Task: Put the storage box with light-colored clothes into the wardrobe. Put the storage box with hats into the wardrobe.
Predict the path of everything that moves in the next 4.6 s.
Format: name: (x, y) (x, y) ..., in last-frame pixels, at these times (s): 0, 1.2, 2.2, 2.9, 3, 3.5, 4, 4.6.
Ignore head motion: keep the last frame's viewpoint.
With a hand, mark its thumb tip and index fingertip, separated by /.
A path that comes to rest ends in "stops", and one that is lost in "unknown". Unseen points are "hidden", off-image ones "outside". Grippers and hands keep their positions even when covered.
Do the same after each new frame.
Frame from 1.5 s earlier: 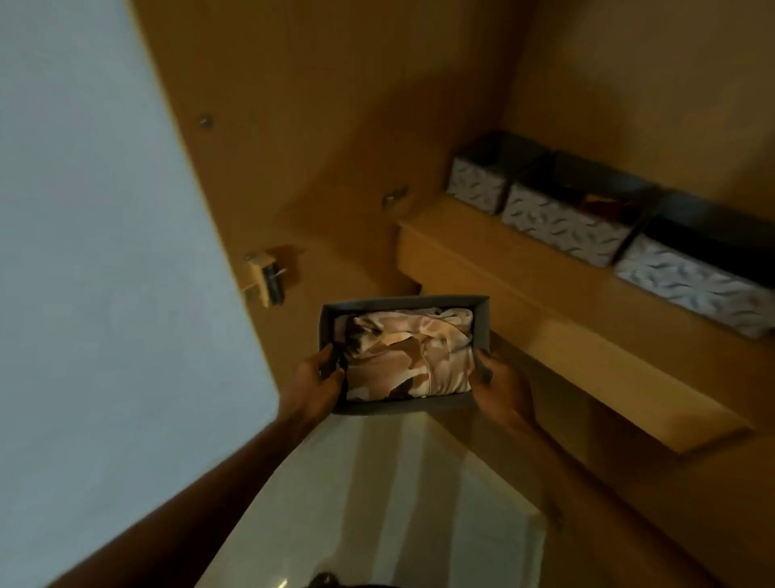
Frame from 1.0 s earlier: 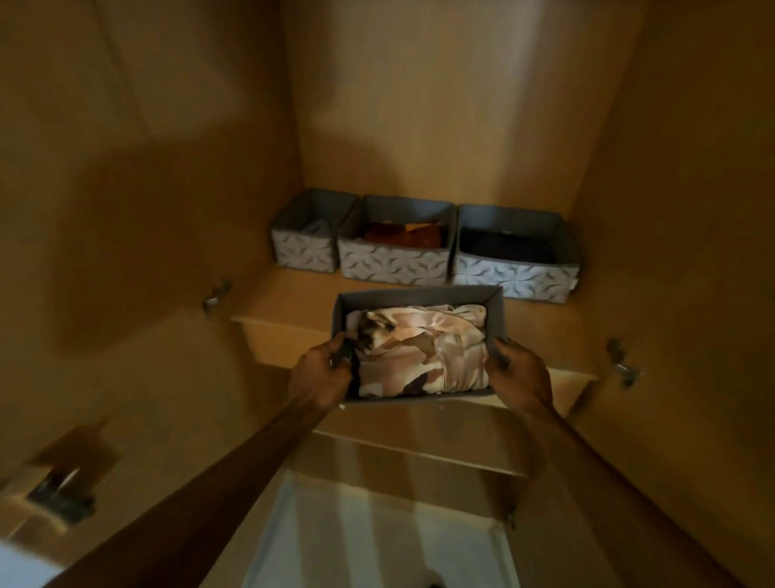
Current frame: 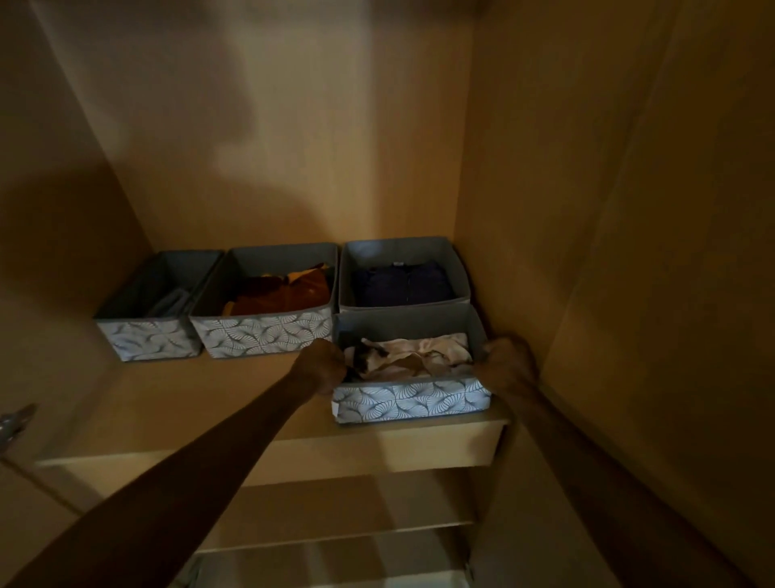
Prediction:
left hand: (344, 362)/(344, 370) (279, 505)/(277, 478) unknown
right hand: (470, 368)/(485, 373) (404, 479)/(402, 444) unknown

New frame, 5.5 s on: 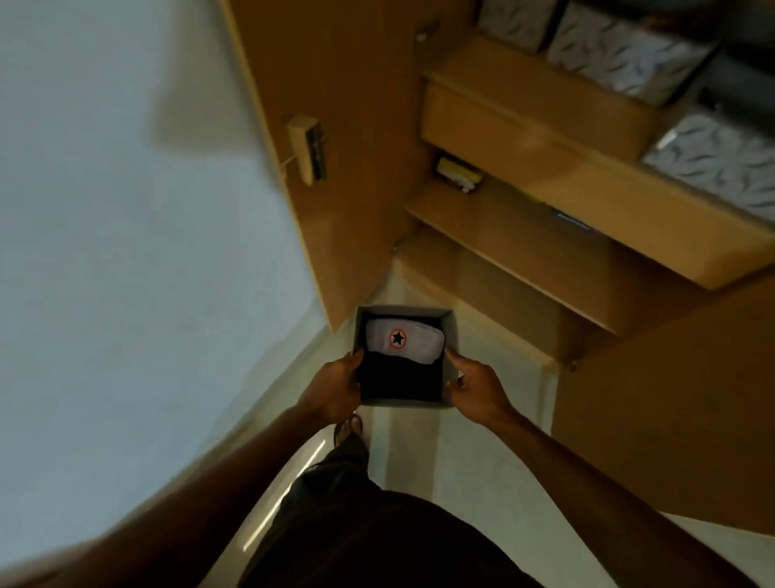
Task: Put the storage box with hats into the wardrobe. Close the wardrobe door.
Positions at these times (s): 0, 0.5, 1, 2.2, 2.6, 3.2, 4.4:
small patterned storage box with hats: (404, 355) (485, 187) (536, 70) (498, 34) stops
left hand: (361, 376)/(367, 344) (436, 189)/(450, 168) (493, 56)/(507, 60) (468, 70)/(482, 15) (467, 67)/(478, 5) (469, 60)/(475, 6) (442, 217)/(443, 195)
right hand: (455, 382)/(449, 344) (530, 215)/(533, 182) (582, 73)/(575, 62) (513, 40)/(526, 28) (511, 43)/(519, 28) (513, 41)/(523, 23) (503, 225)/(509, 201)

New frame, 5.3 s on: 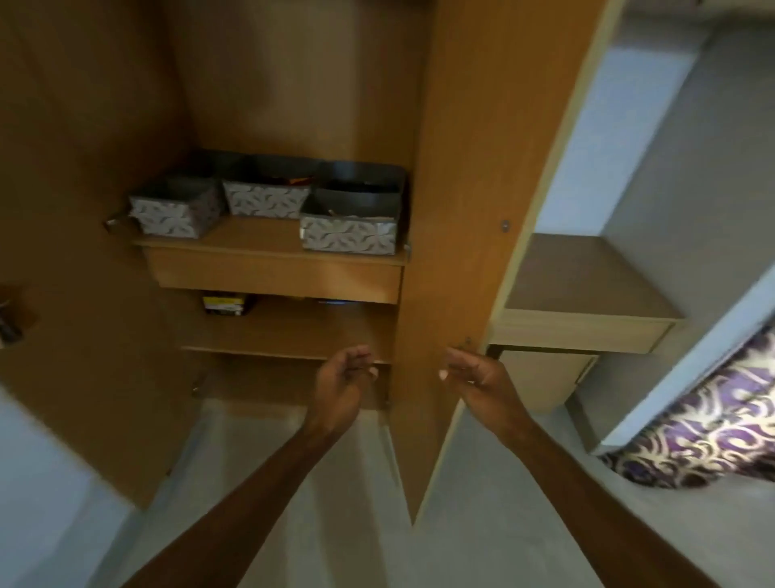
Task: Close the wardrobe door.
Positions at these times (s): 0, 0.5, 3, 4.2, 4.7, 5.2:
wooden wardrobe door with keyhole: (482, 218) (492, 212) (290, 105) outside stops
wooden wardrobe door with latch: (67, 267) (67, 267) (67, 267) outside outside outside
left hand: (371, 372)/(371, 352) (499, 319)/(500, 290) (234, 163)/(243, 168) outside outside (75, 214)/(86, 214)
right hand: (439, 376)/(440, 352) (520, 317)/(501, 290) (265, 201)/(256, 180) outside outside/(5, 192) (82, 204)/(133, 170)

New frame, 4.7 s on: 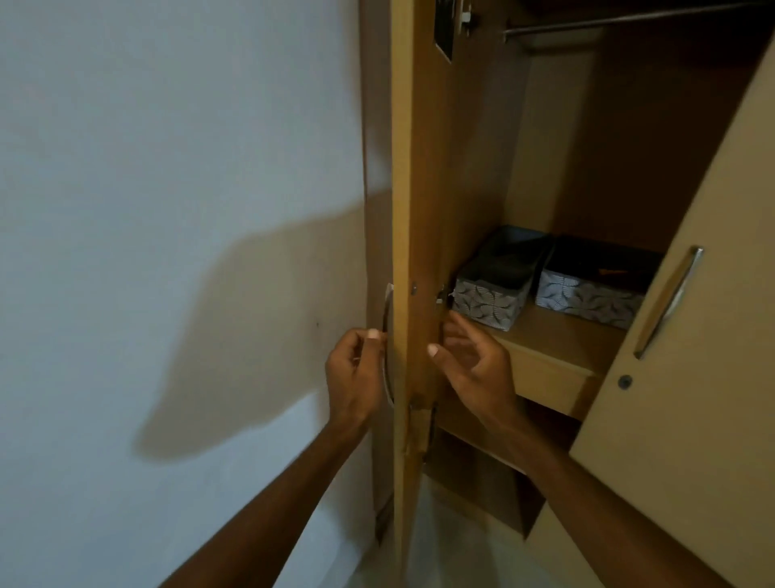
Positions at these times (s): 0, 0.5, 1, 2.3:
wooden wardrobe door with keyhole: (702, 364) (702, 364) (702, 364) outside
wooden wardrobe door with latch: (414, 267) (497, 256) (552, 224) (560, 228)
left hand: (371, 333)/(385, 338) (501, 339)/(510, 339) (591, 316)/(595, 330) (602, 298)/(604, 295)
right hand: (430, 346)/(454, 307) (534, 340)/(588, 301) (628, 312)/(697, 278) (657, 291)/(735, 248)

